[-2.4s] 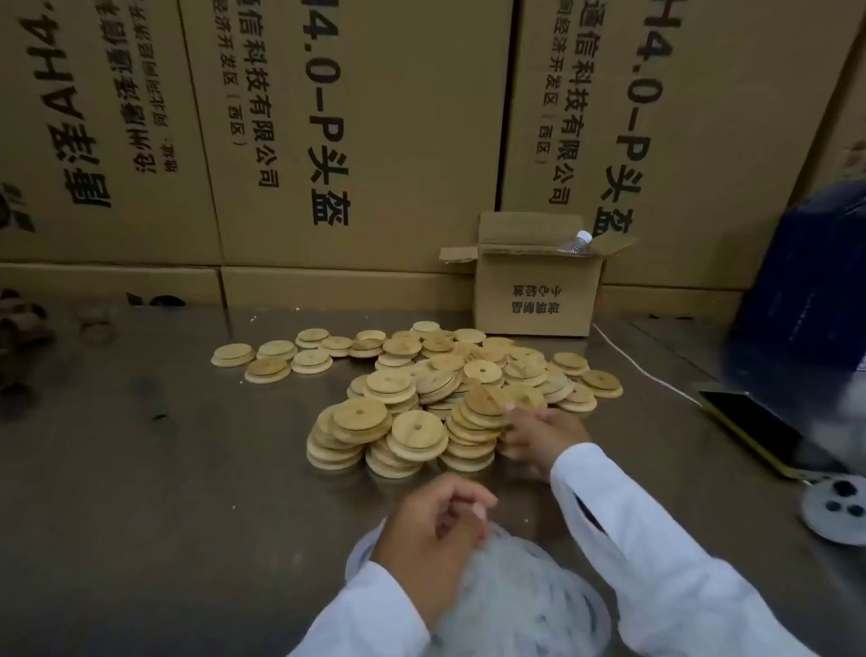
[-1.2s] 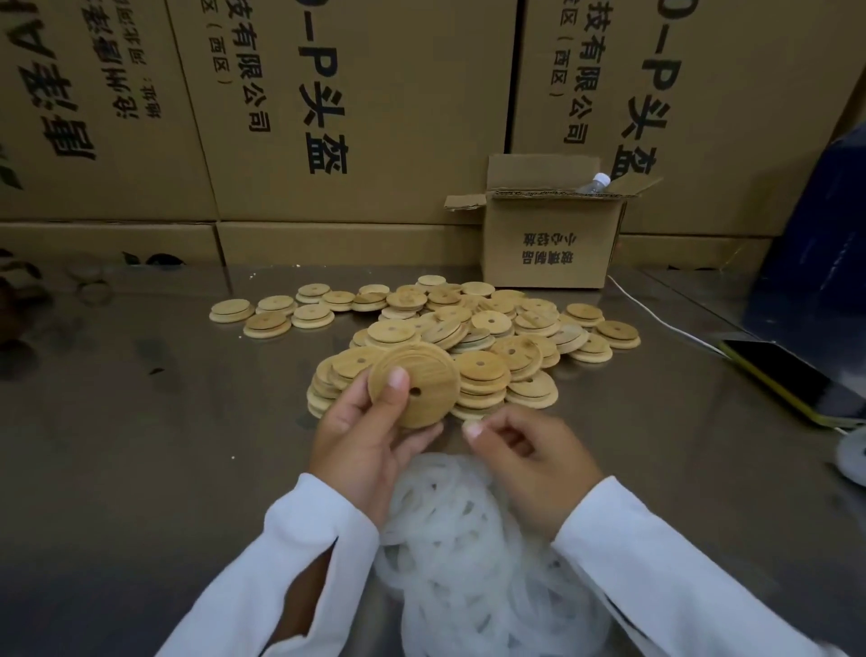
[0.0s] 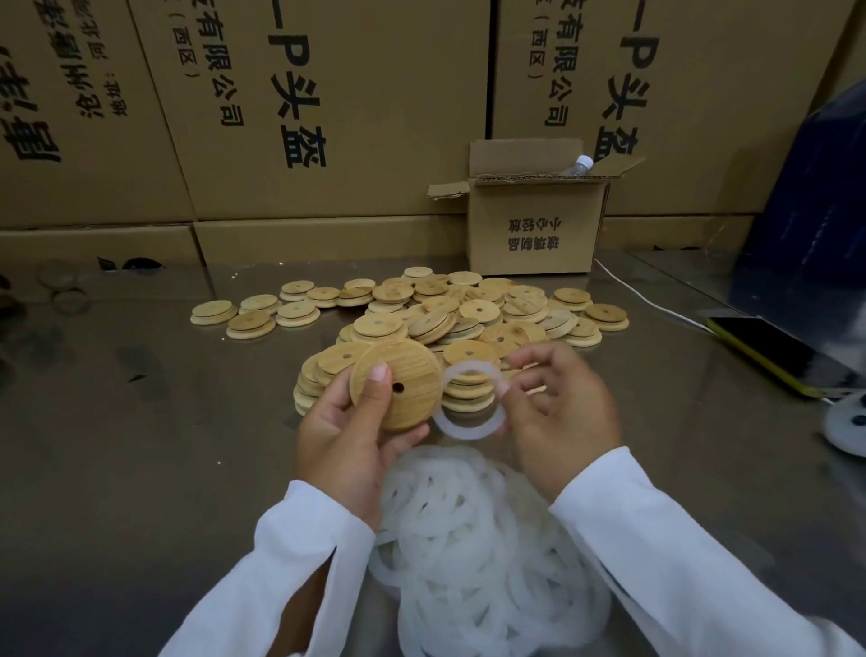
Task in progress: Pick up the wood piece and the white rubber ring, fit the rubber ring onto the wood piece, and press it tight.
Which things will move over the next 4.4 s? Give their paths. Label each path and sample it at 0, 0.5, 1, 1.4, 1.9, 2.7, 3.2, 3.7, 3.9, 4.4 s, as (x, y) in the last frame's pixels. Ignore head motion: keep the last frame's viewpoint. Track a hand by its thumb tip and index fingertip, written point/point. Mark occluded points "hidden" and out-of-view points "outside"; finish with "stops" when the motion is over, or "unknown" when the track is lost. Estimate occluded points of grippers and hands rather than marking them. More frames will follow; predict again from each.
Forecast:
round wooden lid with hole: (396, 385) (441, 396) (456, 397) (457, 401) (448, 404) (442, 387) (445, 410) (436, 399) (437, 400) (442, 419)
white rubber ring: (470, 400) (441, 394) (454, 395) (456, 396) (450, 397) (443, 382) (444, 409) (436, 397) (437, 400) (443, 419)
left hand: (381, 366)/(395, 349) (383, 360)/(442, 361) (426, 387)/(465, 371) (429, 391)/(460, 377) (420, 387)/(454, 385) (413, 380)/(437, 362) (445, 405)/(456, 382) (427, 393)/(444, 368) (435, 399)/(444, 376) (453, 408)/(460, 388)
right hand: (493, 372)/(502, 362) (470, 375)/(486, 356) (481, 366)/(481, 375) (488, 361)/(492, 376) (484, 368)/(487, 384) (479, 375)/(484, 390) (476, 374)/(474, 384) (473, 371)/(474, 381) (469, 372)/(474, 365) (468, 381)/(466, 391)

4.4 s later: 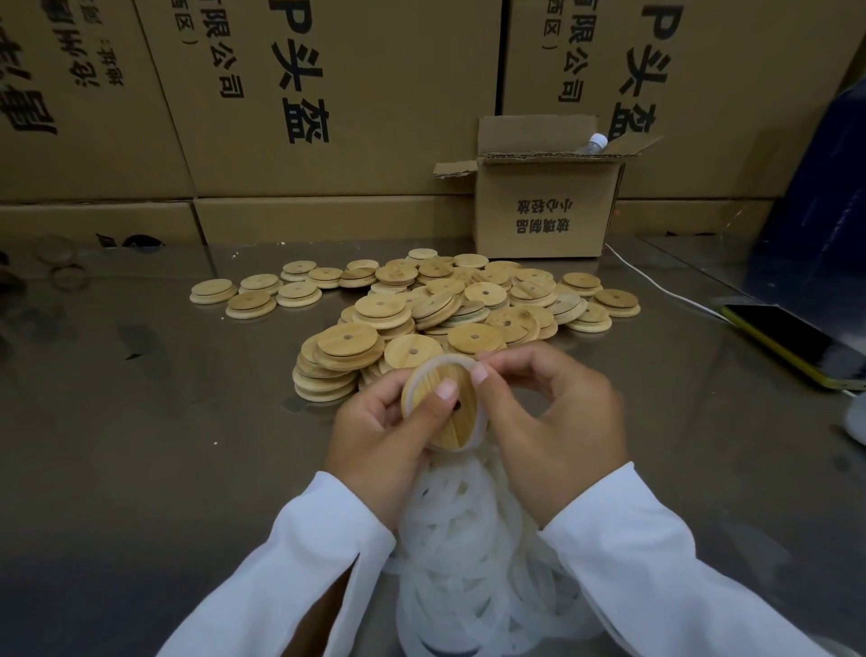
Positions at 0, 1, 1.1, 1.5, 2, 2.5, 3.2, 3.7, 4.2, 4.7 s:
left hand: (457, 392)/(464, 372) (444, 384)/(447, 365) (437, 382)/(440, 361) (450, 396)/(447, 357) (457, 392)/(445, 359) (431, 387)/(430, 350) (456, 397)/(465, 377) (445, 390)/(458, 374) (431, 374)/(449, 358) (428, 374)/(440, 357)
right hand: (473, 365)/(471, 375) (454, 372)/(475, 365) (459, 370)/(476, 374) (473, 365)/(477, 376) (487, 364)/(493, 381) (462, 371)/(475, 378) (480, 376)/(485, 384) (490, 356)/(486, 364) (482, 362)/(466, 354) (479, 362)/(460, 359)

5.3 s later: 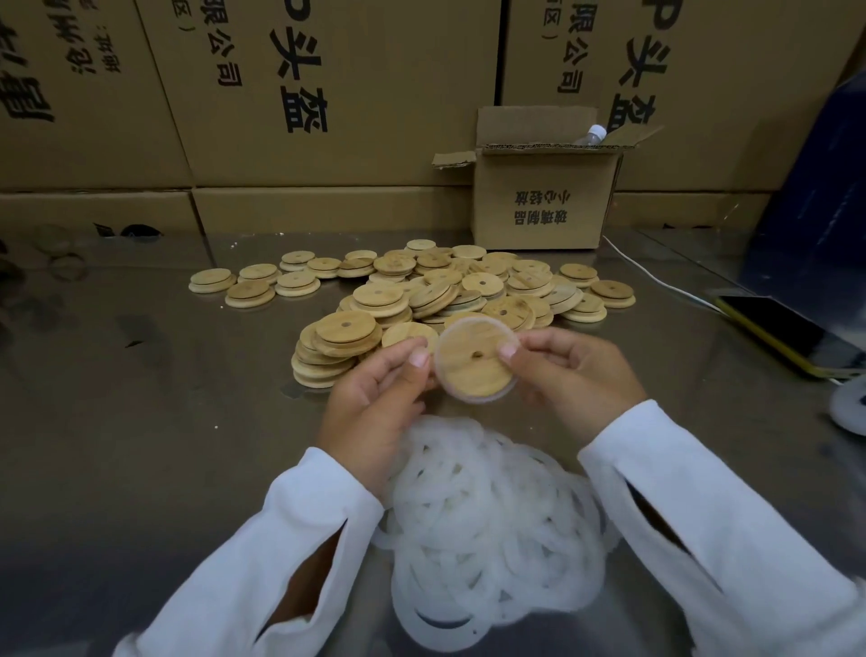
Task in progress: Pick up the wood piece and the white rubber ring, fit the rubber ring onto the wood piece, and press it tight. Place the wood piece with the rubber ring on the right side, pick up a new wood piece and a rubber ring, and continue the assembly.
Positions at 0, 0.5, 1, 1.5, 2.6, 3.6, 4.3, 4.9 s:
round wooden lid with hole: (476, 359) (614, 363) stops
white rubber ring: (476, 359) (615, 364) (622, 369) stops
round wooden lid with hole: (470, 327) (470, 327) (470, 327) (466, 326) (401, 352) (480, 386) (484, 393) (481, 396)
left hand: (427, 354)/(439, 336) (414, 367)/(427, 360) (429, 379)/(442, 376) (435, 387)/(452, 384) (400, 347)/(410, 332) (469, 383)/(488, 360) (458, 377)/(486, 363) (456, 373)/(481, 362)
right hand: (493, 349)/(493, 344) (640, 352)/(650, 358) (484, 364)/(488, 323) (448, 339)/(481, 311) (448, 457)/(449, 456) (501, 357)/(503, 358) (502, 349)/(502, 357) (512, 347)/(511, 360)

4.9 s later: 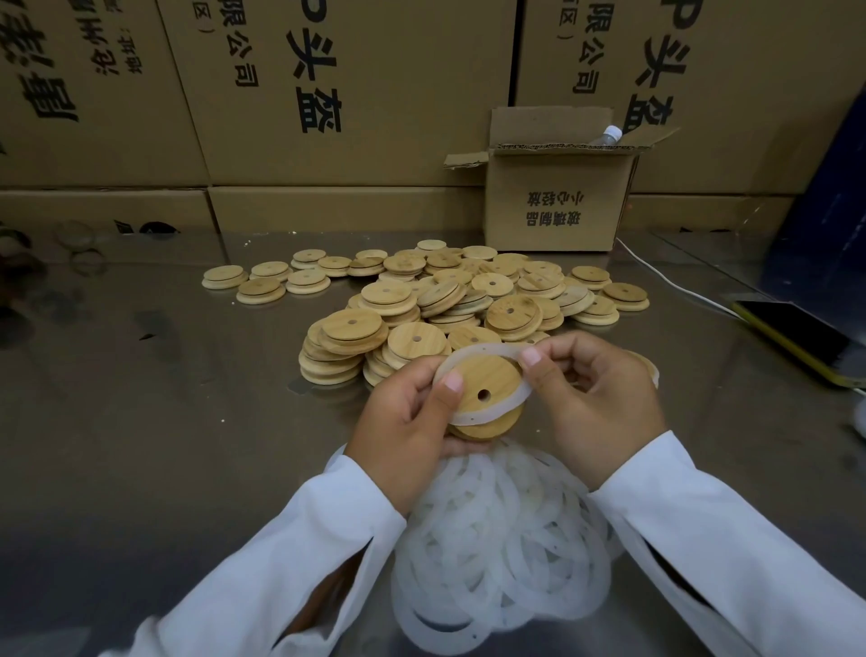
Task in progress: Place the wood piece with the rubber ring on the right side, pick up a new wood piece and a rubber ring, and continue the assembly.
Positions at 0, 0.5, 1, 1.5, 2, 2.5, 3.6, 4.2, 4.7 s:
round wooden lid with hole: (483, 394) (470, 377) (488, 378) (466, 406) (457, 396) (452, 396) (461, 395) (464, 395) (453, 386)
white rubber ring: (483, 385) (469, 372) (488, 378) (467, 407) (460, 396) (451, 396) (464, 395) (468, 395) (453, 386)
left hand: (461, 372)/(486, 362) (442, 363)/(471, 349) (478, 405)/(471, 334) (482, 388)/(492, 371) (458, 373)/(478, 368) (462, 372)/(472, 368) (454, 382)/(465, 361) (456, 378)/(466, 361) (446, 370)/(454, 348)
right hand: (518, 347)/(517, 360) (508, 348)/(507, 348) (524, 345)/(522, 344) (502, 364)/(496, 369) (497, 365)/(497, 378) (475, 380)/(493, 374) (493, 370)/(503, 383) (502, 368)/(510, 383) (493, 381)/(506, 384)

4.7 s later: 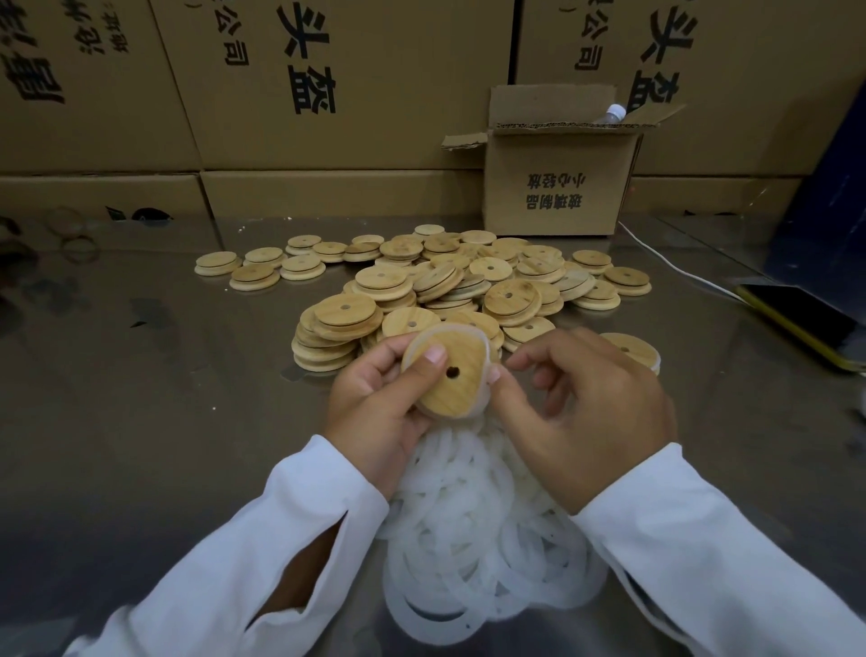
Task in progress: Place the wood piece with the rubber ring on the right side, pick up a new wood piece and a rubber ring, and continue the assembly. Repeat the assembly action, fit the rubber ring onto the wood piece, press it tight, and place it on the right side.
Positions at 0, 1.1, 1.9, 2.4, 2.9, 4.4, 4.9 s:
round wooden lid with hole: (448, 371) (468, 386) (458, 369) (451, 368) (454, 368) (635, 325) (622, 339)
white rubber ring: (448, 371) (469, 387) (462, 370) (453, 369) (455, 370) (635, 324) (622, 339)
left hand: (440, 355)/(450, 332) (458, 380)/(457, 339) (469, 375)/(441, 326) (437, 362)/(439, 324) (439, 362)/(438, 322) (423, 346)/(414, 307) (372, 337)/(372, 314)
right hand: (489, 365)/(502, 368) (506, 352)/(514, 373) (497, 358)/(501, 375) (496, 361)/(499, 378) (499, 362)/(500, 381) (653, 316)/(654, 326) (648, 327)/(679, 337)

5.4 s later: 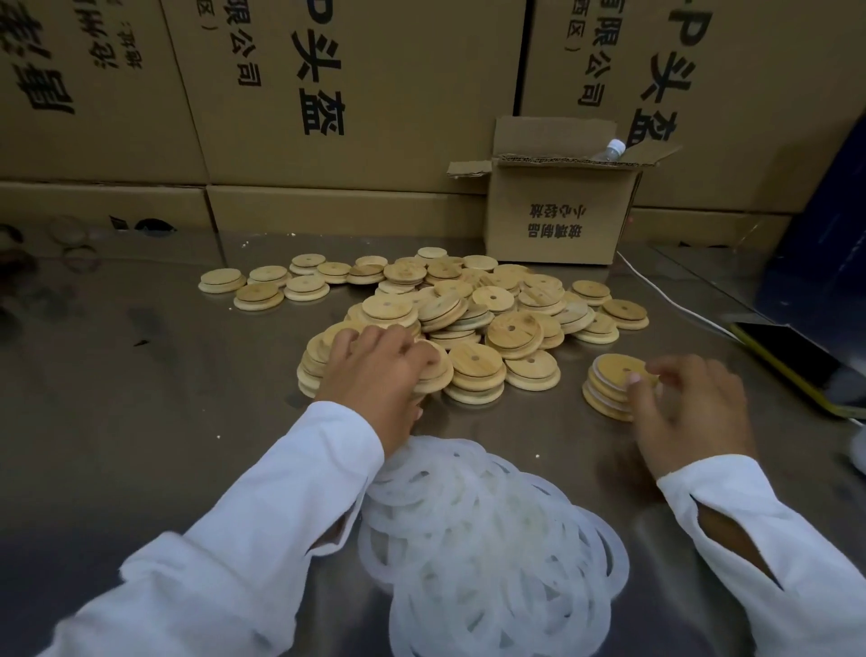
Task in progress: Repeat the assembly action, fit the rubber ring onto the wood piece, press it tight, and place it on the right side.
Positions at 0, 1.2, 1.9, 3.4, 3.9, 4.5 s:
pale wooden lid with hole: (426, 366) (516, 372) (331, 349) (489, 413) (501, 416) (516, 425)
white rubber ring: hidden hidden hidden (489, 387) (496, 405) (510, 406)
left hand: (427, 388)/(442, 338) (453, 384)/(491, 355) (349, 324)/(368, 323) (487, 378)/(500, 363) (496, 404)/(511, 367) (500, 414)/(523, 379)
right hand: (631, 374)/(645, 366) (533, 381)/(512, 374) (394, 410)/(414, 415) (521, 374)/(522, 386) (520, 371)/(522, 377) (537, 363)/(543, 374)

